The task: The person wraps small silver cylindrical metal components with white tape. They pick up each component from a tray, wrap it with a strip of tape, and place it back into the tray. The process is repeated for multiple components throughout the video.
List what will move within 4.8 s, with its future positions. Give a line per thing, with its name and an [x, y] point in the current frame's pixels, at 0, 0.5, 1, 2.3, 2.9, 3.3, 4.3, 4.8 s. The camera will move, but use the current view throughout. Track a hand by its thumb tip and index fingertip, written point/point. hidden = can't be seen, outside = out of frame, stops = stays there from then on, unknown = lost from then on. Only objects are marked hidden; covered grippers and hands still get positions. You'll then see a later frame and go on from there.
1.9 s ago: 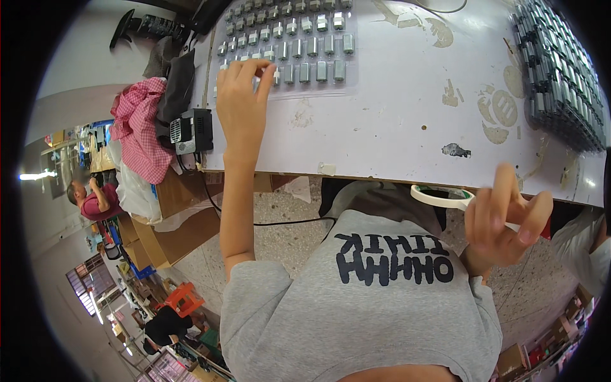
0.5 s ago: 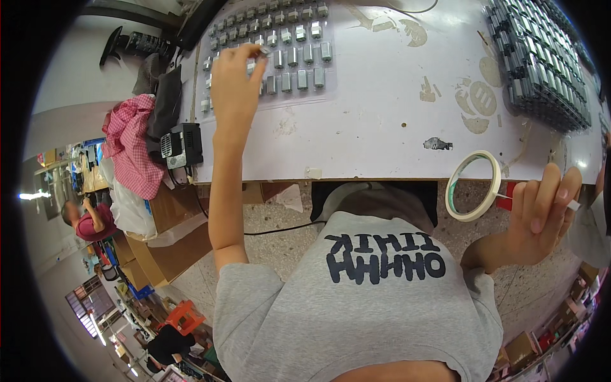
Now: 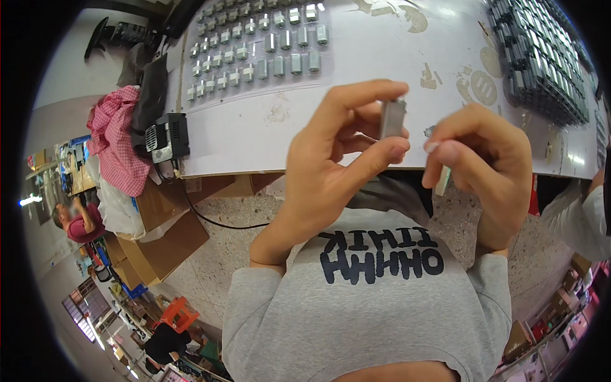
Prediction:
roll of white tape: [442, 172] [443, 181] [451, 175] [458, 151] hidden hidden hidden hidden
small silver metal motor: [392, 119] [374, 107] [403, 117] [404, 114] [408, 112] [410, 116] [406, 120] [412, 118]
left hand: [404, 148]/[395, 88] [390, 128]/[384, 66] [404, 138]/[396, 73] [414, 144]/[392, 66] [413, 139]/[405, 74] [420, 148]/[408, 79] [420, 154]/[388, 73] [425, 149]/[380, 70]
right hand: [445, 146]/[439, 147] [424, 144]/[428, 153] [427, 136]/[426, 141] [435, 120]/[429, 120] [438, 134]/[446, 134] [433, 136]/[446, 134] [452, 129]/[450, 133] [467, 137]/[468, 141]

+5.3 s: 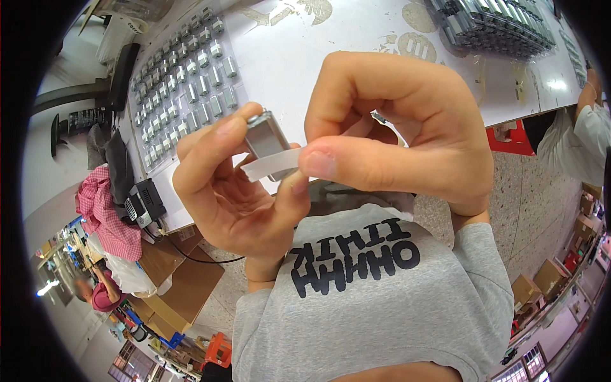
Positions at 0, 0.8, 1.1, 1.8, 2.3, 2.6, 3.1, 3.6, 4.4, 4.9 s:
roll of white tape: [382, 134] hidden hidden hidden hidden hidden [355, 139] [343, 159] hidden hidden
small silver metal motor: [270, 146] [288, 154] [290, 158] [323, 132] [295, 139] [287, 153] [290, 97] [278, 130] [291, 149] [296, 121]
left hand: [317, 166]/[212, 124] [340, 178]/[241, 133] [342, 180]/[243, 137] [340, 169]/[262, 109] [330, 165]/[259, 102] [328, 197]/[247, 111] [299, 131]/[253, 68] [303, 155]/[246, 89] [326, 216]/[261, 79] [294, 143]/[279, 86]
right hand: [316, 170]/[338, 159] [322, 175]/[349, 165] [323, 176]/[345, 164] [304, 148]/[323, 125] [328, 137]/[335, 133] [313, 151]/[319, 145] [291, 112]/[298, 128] [321, 149]/[321, 139] [312, 157]/[317, 161] [309, 133]/[321, 161]

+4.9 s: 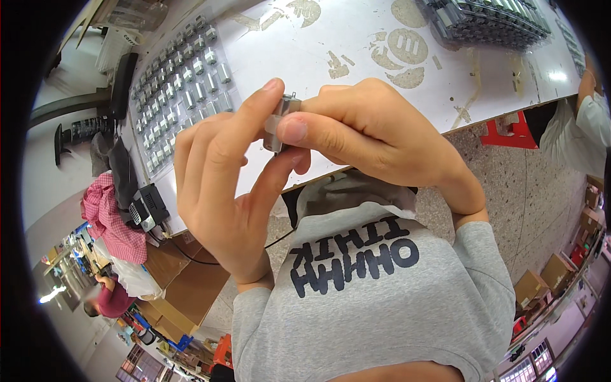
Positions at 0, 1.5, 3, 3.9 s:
small silver metal motor: [280, 124] [269, 159] [295, 163] [274, 172]
left hand: [281, 145]/[261, 92] [277, 205]/[223, 115] [312, 188]/[264, 122] [284, 228]/[233, 121]
right hand: [288, 135]/[308, 161] [298, 157]/[336, 166] [342, 198]/[352, 182] [307, 182]/[342, 183]

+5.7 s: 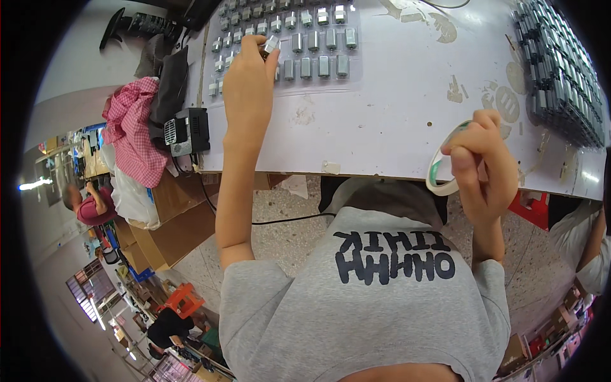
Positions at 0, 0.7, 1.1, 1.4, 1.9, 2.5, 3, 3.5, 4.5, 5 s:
roll of white tape: [453, 159] [443, 161] [427, 150] [439, 124] [498, 151] [446, 163] [458, 185] [470, 181] [460, 165] [567, 144]
small silver metal motor: [289, 70] [289, 70] [289, 70] [290, 68] [282, 64] [398, 110] [414, 129] [423, 138] [392, 110] [294, 92]
left hand: [277, 54]/[265, 47] [282, 59]/[275, 49] [293, 75]/[280, 66] [296, 72]/[283, 62] [291, 66]/[284, 51] [398, 126]/[380, 74] [414, 154]/[398, 94] [409, 157]/[408, 101] [382, 107]/[386, 83] [282, 95]/[288, 68]
right hand: [450, 150]/[451, 150] [437, 147]/[434, 101] [432, 147]/[432, 135] [488, 113]/[475, 107] [536, 97]/[522, 81] [445, 127]/[440, 115] [431, 150]/[439, 150] [430, 156]/[441, 153] [459, 141]/[446, 129] [581, 181]/[582, 181]

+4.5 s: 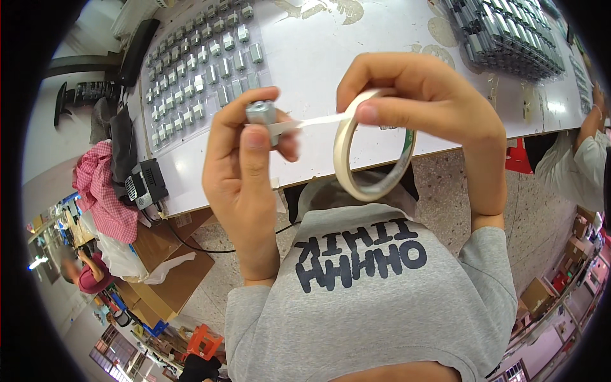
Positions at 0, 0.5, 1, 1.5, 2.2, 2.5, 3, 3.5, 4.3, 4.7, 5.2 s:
roll of white tape: [375, 145] [518, 80] [565, 124] [529, 136] hidden hidden hidden hidden hidden hidden hidden
small silver metal motor: [262, 122] [195, 132] [211, 117] [221, 111] [262, 131] [269, 137] [262, 117] [265, 124] [289, 121] [291, 118] [288, 113]
left hand: [255, 122]/[267, 93] [188, 139]/[191, 110] [205, 120]/[207, 97] [220, 114]/[218, 88] [261, 136]/[246, 95] [265, 145]/[247, 90] [256, 122]/[256, 90] [263, 128]/[257, 98] [292, 137]/[261, 91] [288, 137]/[246, 116] [278, 138]/[242, 108]
right hand: [362, 121]/[350, 113] [546, 114]/[548, 113] [547, 113]/[535, 114] [546, 107]/[540, 106] [400, 126]/[404, 86] [328, 176]/[322, 158] [335, 164]/[334, 168] [335, 171]/[347, 176] [333, 144]/[327, 124] [325, 144]/[329, 133] [317, 131]/[321, 125]

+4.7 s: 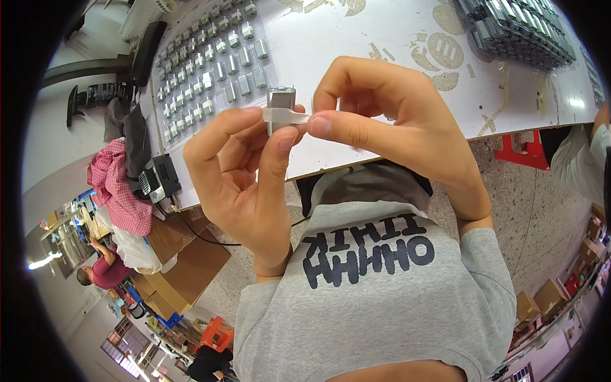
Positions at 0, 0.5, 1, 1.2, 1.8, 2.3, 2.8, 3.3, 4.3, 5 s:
small silver metal motor: [281, 109] [276, 104] [280, 99] [281, 98] [298, 100] [308, 113] [359, 123] [378, 132] [353, 132] [358, 122]
left hand: [282, 127]/[241, 109] [270, 129]/[237, 102] [263, 123]/[257, 98] [272, 121]/[247, 90] [318, 119]/[285, 67] [333, 143]/[290, 83] [333, 152]/[322, 80] [363, 136]/[386, 81] [385, 163]/[331, 87] [362, 161]/[315, 72]
right hand: [320, 133]/[324, 122] [310, 121]/[317, 115] [305, 111]/[316, 104] [302, 105]/[315, 99] [332, 108]/[334, 109] [336, 113]/[339, 110] [354, 133]/[356, 107] [383, 114]/[388, 113] [400, 143]/[406, 143] [371, 144]/[379, 117]

